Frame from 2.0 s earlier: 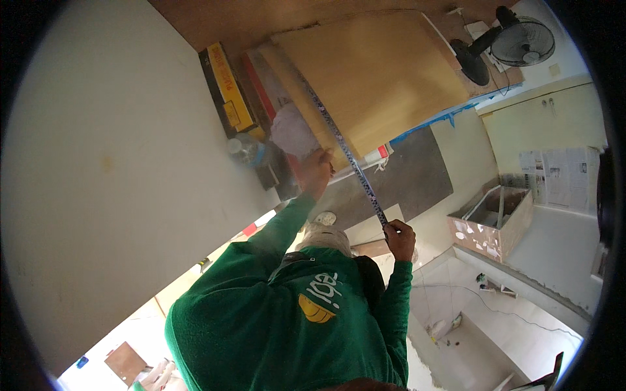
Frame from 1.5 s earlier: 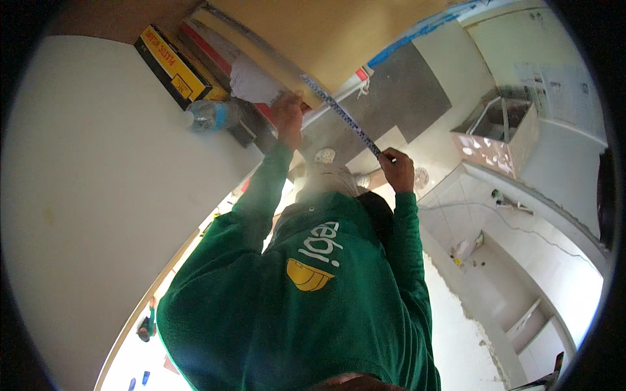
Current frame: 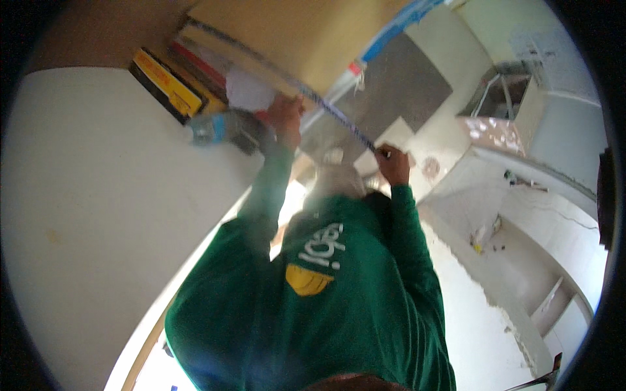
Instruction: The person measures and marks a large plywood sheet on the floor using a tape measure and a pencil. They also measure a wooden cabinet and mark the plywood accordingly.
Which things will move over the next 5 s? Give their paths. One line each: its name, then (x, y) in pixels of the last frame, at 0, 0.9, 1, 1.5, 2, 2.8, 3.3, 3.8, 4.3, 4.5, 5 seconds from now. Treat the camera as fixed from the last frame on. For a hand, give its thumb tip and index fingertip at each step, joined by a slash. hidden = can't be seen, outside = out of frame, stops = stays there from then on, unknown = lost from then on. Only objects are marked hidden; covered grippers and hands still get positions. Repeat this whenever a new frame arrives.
tape measure: (381, 153) (406, 218) (403, 241) (323, 290) (267, 288) (303, 365) (303, 335) (255, 349) (237, 345) (235, 346) (231, 341)
left hand: (302, 98)/(296, 100) (258, 59)/(248, 57) (267, 49)/(257, 48) (404, 177)/(410, 165) (366, 294)/(367, 293) (307, 369)/(298, 364) (290, 334)/(297, 329) (248, 345)/(249, 345) (229, 342)/(231, 342) (226, 343)/(230, 343) (232, 342)/(230, 339)
right hand: (377, 152)/(379, 150) (403, 215)/(401, 213) (400, 238)/(399, 236) (327, 288)/(323, 285) (273, 293)/(273, 289) (303, 372)/(301, 371) (241, 312)/(236, 304) (203, 313)/(203, 313) (189, 301)/(195, 302) (189, 313)/(192, 311) (204, 327)/(203, 325)

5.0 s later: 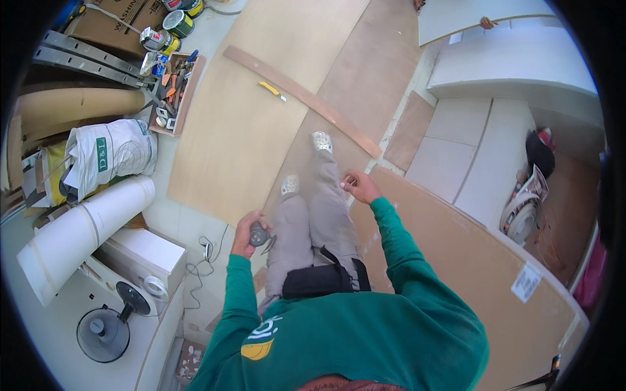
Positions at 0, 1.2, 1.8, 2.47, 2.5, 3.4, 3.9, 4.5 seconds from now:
tape measure: (258, 235) (288, 116) (244, 173) (293, 232) (294, 232) (271, 228) (264, 223) (261, 223)
left hand: (257, 211)/(263, 215) (278, 109)/(283, 105) (238, 171)/(238, 170) (286, 227)/(290, 227) (291, 228)/(296, 228) (266, 225)/(272, 224) (259, 220)/(265, 221) (257, 221)/(261, 222)
right hand: (341, 186)/(343, 181) (323, 118)/(329, 101) (253, 143)/(251, 143) (178, 178)/(179, 178) (173, 175)/(173, 175) unknown

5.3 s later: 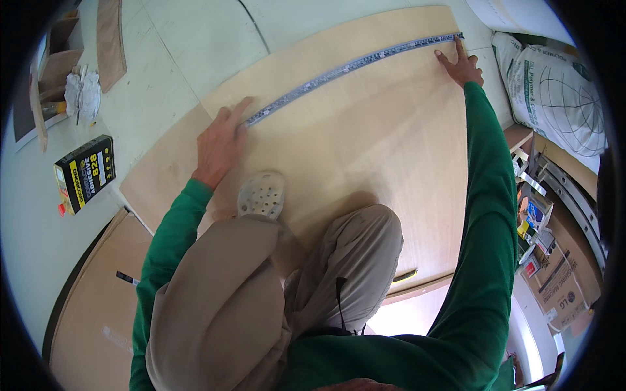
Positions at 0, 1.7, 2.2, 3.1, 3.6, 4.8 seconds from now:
tape measure: (236, 130) (262, 111) stops
yellow pencil: hidden hidden (400, 75) (338, 65) stops
left hand: (244, 125)/(249, 99) (269, 113)/(294, 91) stops

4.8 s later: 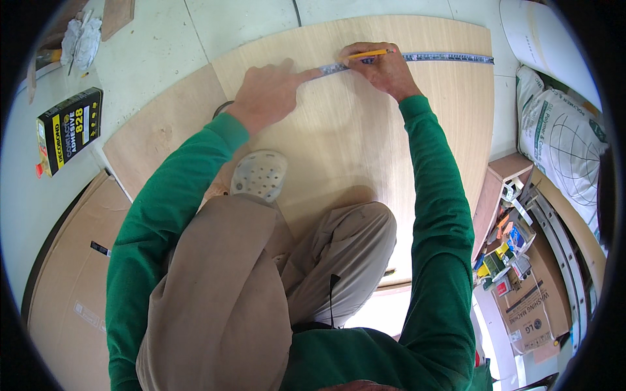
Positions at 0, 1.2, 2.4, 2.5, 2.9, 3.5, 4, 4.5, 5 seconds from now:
tape measure: (274, 88) (284, 85) (355, 168) (376, 166) (361, 241) (329, 193) (329, 196) (325, 204) (340, 200)
yellow pencil: (366, 54) (453, 149) (324, 304) (338, 309) (378, 267) (388, 267) (378, 272) (368, 277) (360, 280)
long plywood strip: (393, 287) hidden (362, 266) (370, 259) (359, 184) (323, 160) (323, 160) (332, 173) (345, 201)
yellow utility knife: (389, 273) (389, 273) (389, 273) (389, 273) (389, 273) (394, 283) (387, 301) hidden hidden
left hand: (288, 88)/(319, 71) (288, 87)/(324, 69) (387, 157)/(381, 157) (408, 161)/(402, 160) (370, 244)/(381, 232) (341, 200)/(353, 190) (343, 202)/(354, 195) (330, 210)/(354, 192) (345, 205)/(361, 192)
right hand: (346, 63)/(345, 56) (435, 136)/(417, 137) (317, 293)/(328, 300) (325, 299)/(341, 304) (362, 271)/(386, 264) (382, 258)/(392, 262) (364, 284)/(365, 286) (335, 299)/(354, 303) (349, 282)/(370, 278)

